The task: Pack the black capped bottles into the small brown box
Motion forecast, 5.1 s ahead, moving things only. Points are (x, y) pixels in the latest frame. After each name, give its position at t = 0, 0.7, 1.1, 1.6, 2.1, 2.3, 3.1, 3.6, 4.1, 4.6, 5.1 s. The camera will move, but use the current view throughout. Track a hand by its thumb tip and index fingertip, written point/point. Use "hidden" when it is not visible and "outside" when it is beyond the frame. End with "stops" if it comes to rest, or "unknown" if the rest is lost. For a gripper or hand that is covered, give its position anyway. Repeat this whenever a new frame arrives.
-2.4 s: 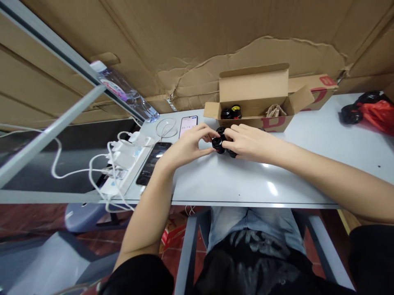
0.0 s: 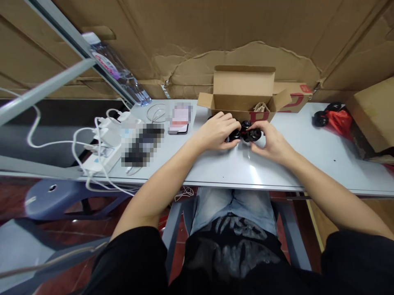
black capped bottle: (210, 134) (210, 134) (210, 134) (210, 134) (210, 134) (210, 134) (210, 134) (210, 135) (227, 100) (246, 99) (249, 99)
black capped bottle: (253, 134) (246, 140) (244, 139) (245, 136) (245, 134) (245, 133) (245, 133) (244, 135) stops
left hand: (237, 139)/(238, 133) (224, 130)/(220, 114) (220, 112)/(216, 110) (231, 139)/(228, 120) (220, 127)/(222, 112) (228, 132)/(228, 115) (214, 118)/(206, 116) (214, 138)/(209, 128) (228, 92)/(219, 95) (215, 104)/(210, 101) (211, 105)/(209, 100)
right hand: (251, 144)/(248, 130) (252, 144)/(242, 134) (246, 142)/(242, 132) (245, 141)/(244, 127) (242, 141)/(241, 120) (237, 142)/(237, 117) (236, 138)/(235, 119) (239, 133)/(237, 121) (220, 108)/(219, 91) (236, 107)/(239, 91) (241, 106)/(245, 92)

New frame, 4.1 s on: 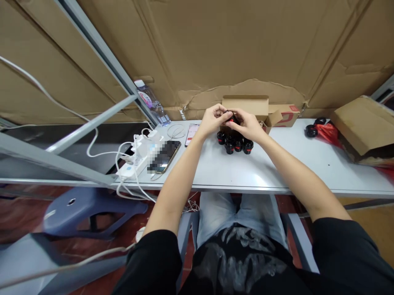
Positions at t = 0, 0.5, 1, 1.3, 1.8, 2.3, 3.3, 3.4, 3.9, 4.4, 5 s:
black capped bottle: (232, 119) (246, 118) (249, 118) (248, 118) (250, 117) (247, 117) (247, 119) (247, 119) (255, 115) (248, 119) (247, 120)
left hand: (232, 113)/(226, 116) (222, 123)/(218, 121) (219, 124)/(217, 120) stops
right hand: (227, 125)/(225, 113) (239, 124)/(241, 112) (242, 124)/(245, 113) (241, 125)/(244, 113) (244, 122)/(247, 112) (241, 124)/(242, 112) (240, 126)/(244, 114) (240, 126)/(244, 114) (246, 120)/(251, 106) (240, 128)/(239, 114) (240, 127)/(241, 114)

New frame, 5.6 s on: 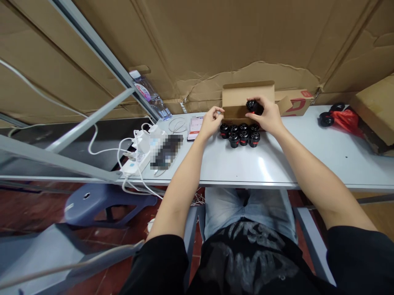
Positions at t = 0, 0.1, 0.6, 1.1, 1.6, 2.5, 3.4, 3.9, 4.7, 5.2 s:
black capped bottle: (254, 107) (254, 108) (250, 108) (229, 109) (225, 112) (228, 114) stops
black capped bottle: (225, 131) (225, 131) (225, 131) (225, 131) (225, 131) (219, 131) (223, 105) (231, 105) (227, 103) (224, 104)
left hand: (221, 117)/(223, 113) (221, 116)/(223, 113) (251, 112)/(246, 108) (229, 113)/(230, 106) (221, 118)/(225, 111) (218, 137)/(220, 130) (224, 100)/(220, 99) (232, 102)/(230, 98) (227, 103)/(221, 100) (224, 102)/(218, 102)
right hand: (246, 117)/(247, 102) (245, 118)/(246, 102) (245, 114)/(242, 101) (254, 112)/(250, 110) (253, 112)/(249, 112) (256, 111)/(252, 111) (258, 106)/(255, 109) (263, 109)/(259, 111) (268, 106)/(265, 105) (264, 108)/(261, 107)

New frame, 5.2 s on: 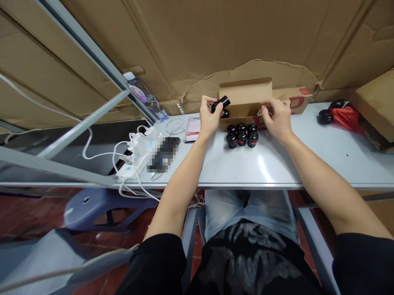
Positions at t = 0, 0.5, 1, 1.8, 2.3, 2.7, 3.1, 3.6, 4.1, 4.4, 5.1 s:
left hand: (221, 102)/(215, 102) (218, 98)/(213, 98) (219, 99)/(218, 96) (221, 102)/(218, 100) (217, 99)/(215, 97) (222, 103)/(214, 98) (221, 102)/(216, 102) (222, 103)/(213, 99) (224, 104)/(216, 104) (222, 104)/(215, 97) (226, 114)/(222, 110)
right hand: (262, 107)/(259, 106) (261, 109)/(257, 108) (260, 110)/(256, 110) (259, 110)/(256, 111) (259, 111)/(255, 111) (258, 112)/(255, 111) (258, 112)/(255, 112) (257, 112)/(254, 112) (257, 112)/(254, 113) (257, 113)/(254, 114) (255, 114)/(252, 115)

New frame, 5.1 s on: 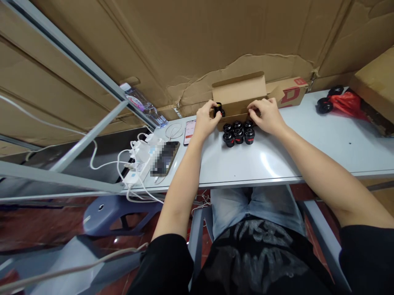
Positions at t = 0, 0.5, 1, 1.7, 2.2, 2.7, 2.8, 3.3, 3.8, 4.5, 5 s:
black capped bottle: (228, 140) (228, 140) (229, 139) (219, 114) (207, 101) (217, 103) (216, 105) (216, 103) (215, 107) (213, 103) (215, 103)
left hand: (221, 113)/(217, 109) (223, 116)/(217, 121) (236, 139)/(227, 133) (216, 117)/(215, 111) (192, 92)/(205, 94) (214, 104)/(217, 99) (213, 103)/(216, 101) (213, 106)/(215, 98) (212, 103)/(215, 102) (213, 101)/(217, 99) (215, 104)/(218, 99)

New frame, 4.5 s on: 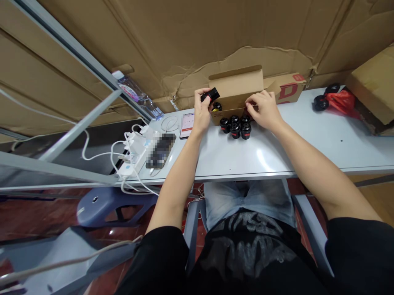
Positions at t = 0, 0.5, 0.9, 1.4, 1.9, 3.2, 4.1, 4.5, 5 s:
black capped bottle: (211, 96) (212, 97) (216, 98) (221, 100) (224, 102) (238, 108) (225, 102) (223, 107) (223, 107)
left hand: (210, 93)/(215, 92) (212, 97)/(215, 92) (216, 100)/(216, 93) (218, 102)/(221, 95) (223, 105)/(225, 97) (231, 107)/(230, 91) (215, 107)/(221, 107) stops
right hand: (248, 105)/(245, 107) (248, 105)/(246, 107) (248, 105)/(246, 106) (243, 102)/(247, 104) (234, 109)/(239, 104) (236, 112)/(231, 97) (229, 108)/(226, 101) (228, 110)/(224, 110) (228, 109)/(223, 109)

